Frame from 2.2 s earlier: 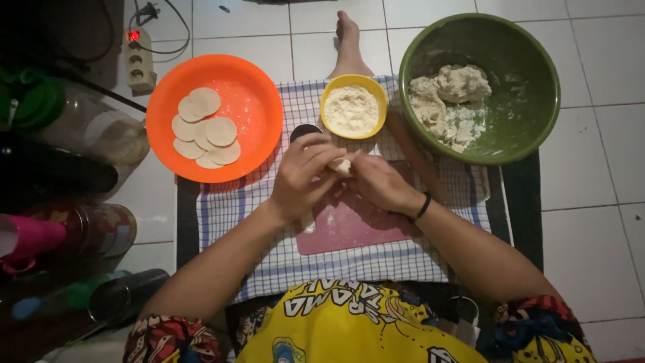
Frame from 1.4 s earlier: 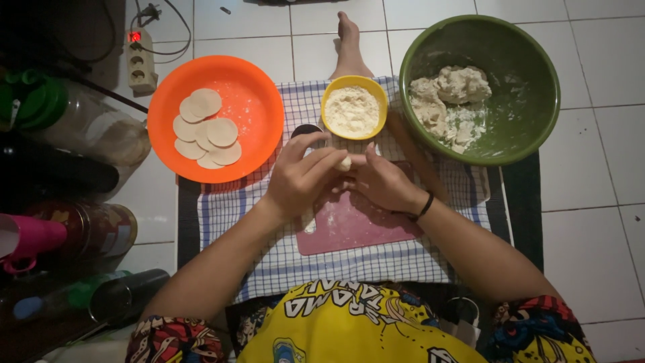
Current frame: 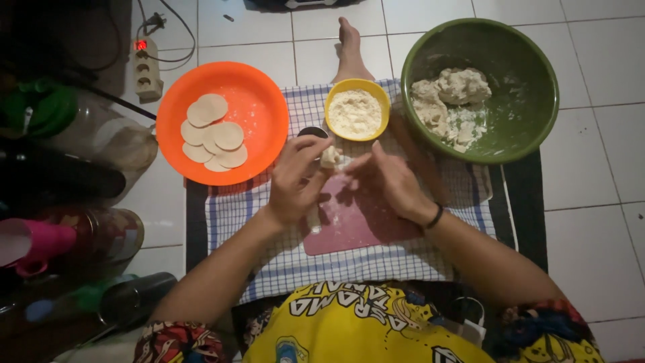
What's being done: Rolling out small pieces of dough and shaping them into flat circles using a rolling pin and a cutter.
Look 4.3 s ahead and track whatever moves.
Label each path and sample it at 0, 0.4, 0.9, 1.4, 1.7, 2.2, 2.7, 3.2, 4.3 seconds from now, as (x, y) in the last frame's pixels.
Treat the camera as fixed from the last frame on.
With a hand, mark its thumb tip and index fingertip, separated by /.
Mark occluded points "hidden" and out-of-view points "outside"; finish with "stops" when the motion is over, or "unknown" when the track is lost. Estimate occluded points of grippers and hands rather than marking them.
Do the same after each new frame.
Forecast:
small piece of dough: (330, 156) (368, 199) (364, 204) (365, 205) (362, 199) (359, 192) (358, 195) stops
left hand: (335, 164)/(330, 140) (363, 203)/(366, 191) (365, 211)/(363, 198) (362, 212)/(366, 198) (359, 204)/(365, 195) (357, 199)/(360, 188) (358, 202)/(359, 189) (358, 203)/(359, 190) (358, 207)/(356, 195)
right hand: (376, 144)/(343, 172) (364, 138)/(364, 142) (355, 126)/(365, 125) (358, 123)/(359, 121) (359, 119)/(354, 117) (355, 113)/(345, 103) (333, 121)/(354, 119) (349, 112)/(357, 112) (342, 146)/(340, 135)

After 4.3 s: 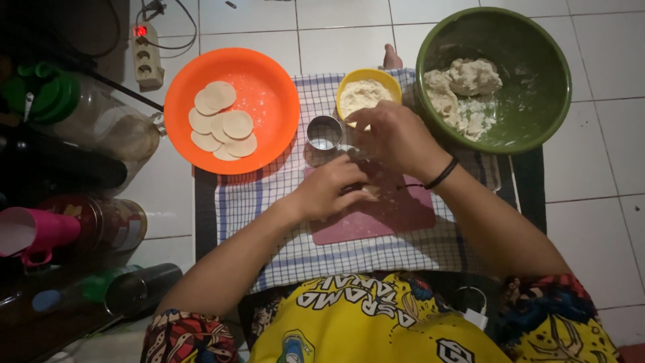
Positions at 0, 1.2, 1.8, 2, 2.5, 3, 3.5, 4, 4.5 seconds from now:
small piece of dough: (370, 191) (368, 184) (366, 170) (366, 167) (365, 168) (365, 173) (366, 174) (365, 176) (369, 181)
left hand: (369, 198)/(367, 186) (369, 190)/(368, 181) (364, 170)/(370, 165) (362, 167)/(371, 163) (363, 166)/(370, 165) (362, 167)/(370, 165) (363, 170)/(370, 168) (367, 177)/(370, 164) (369, 189)/(357, 173)
right hand: (354, 136)/(352, 125) (369, 104)/(363, 93) (388, 195)/(384, 194) (388, 188)/(383, 191) (361, 231)/(356, 201) (348, 246)/(349, 198) (359, 234)/(358, 195) (392, 177)/(381, 167) (375, 183)/(366, 184)

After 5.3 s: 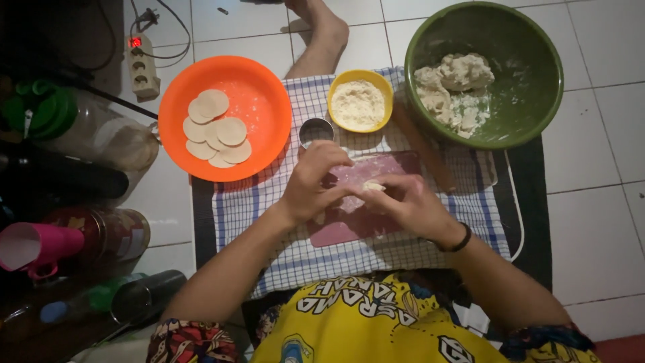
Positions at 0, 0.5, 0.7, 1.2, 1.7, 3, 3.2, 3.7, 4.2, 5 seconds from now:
small piece of dough: (373, 188) (371, 183) (360, 183) (349, 184) (347, 187) stops
left hand: (362, 194)/(352, 164) (357, 181)/(357, 176) (347, 170)/(349, 174) (349, 171)/(348, 170) (350, 177)/(351, 177) (333, 166)/(355, 159) (341, 171)/(356, 159) (334, 165)/(355, 163) (350, 176)/(364, 170) (341, 164)/(338, 162)
right hand: (367, 196)/(365, 193) (370, 191)/(361, 175) (358, 191)/(353, 183) (347, 194)/(340, 185) (342, 197)/(340, 184) (361, 182)/(350, 165) (365, 183)/(346, 165) (368, 170)/(359, 163) (366, 170)/(367, 166) (363, 186)/(352, 178)

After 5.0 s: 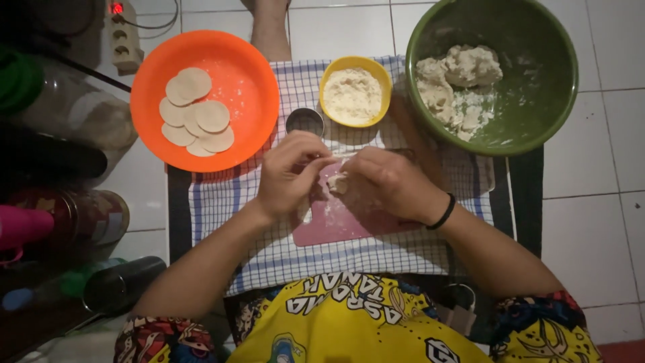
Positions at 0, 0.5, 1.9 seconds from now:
left hand: (335, 158)/(331, 156) (328, 151)/(326, 149) (318, 154)/(327, 130)
right hand: (357, 181)/(345, 172) (353, 184)/(351, 180) (344, 198)/(344, 187)

